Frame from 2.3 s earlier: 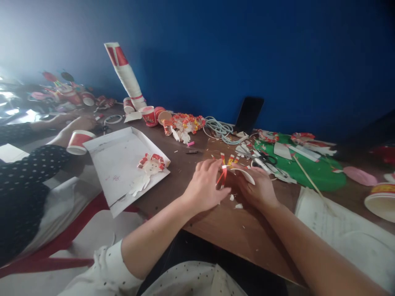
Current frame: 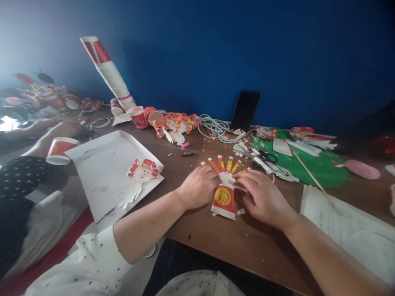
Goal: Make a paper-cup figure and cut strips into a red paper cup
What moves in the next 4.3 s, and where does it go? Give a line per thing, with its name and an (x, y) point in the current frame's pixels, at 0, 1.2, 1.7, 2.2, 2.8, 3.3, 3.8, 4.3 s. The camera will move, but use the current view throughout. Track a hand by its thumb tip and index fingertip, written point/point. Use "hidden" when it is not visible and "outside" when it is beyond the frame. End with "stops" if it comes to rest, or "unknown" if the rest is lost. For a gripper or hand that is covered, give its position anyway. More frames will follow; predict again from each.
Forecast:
red and yellow paper cup cut into strips: (225, 192) (226, 171) (230, 169) stops
white paper cutout: (241, 149) (241, 149) (241, 149) (241, 144) (283, 142) (286, 140) stops
left hand: (218, 185)/(220, 185) (219, 166)/(222, 166) (222, 166)/(226, 165) (222, 167)/(228, 164) (223, 166)/(229, 163) (224, 166)/(230, 162) stops
right hand: (245, 193)/(232, 182) (241, 168)/(227, 160) (264, 157)/(254, 150) (244, 145)/(249, 140) (264, 147)/(256, 139) (255, 151)/(248, 141) (265, 157)/(253, 146) (241, 167)/(231, 158)

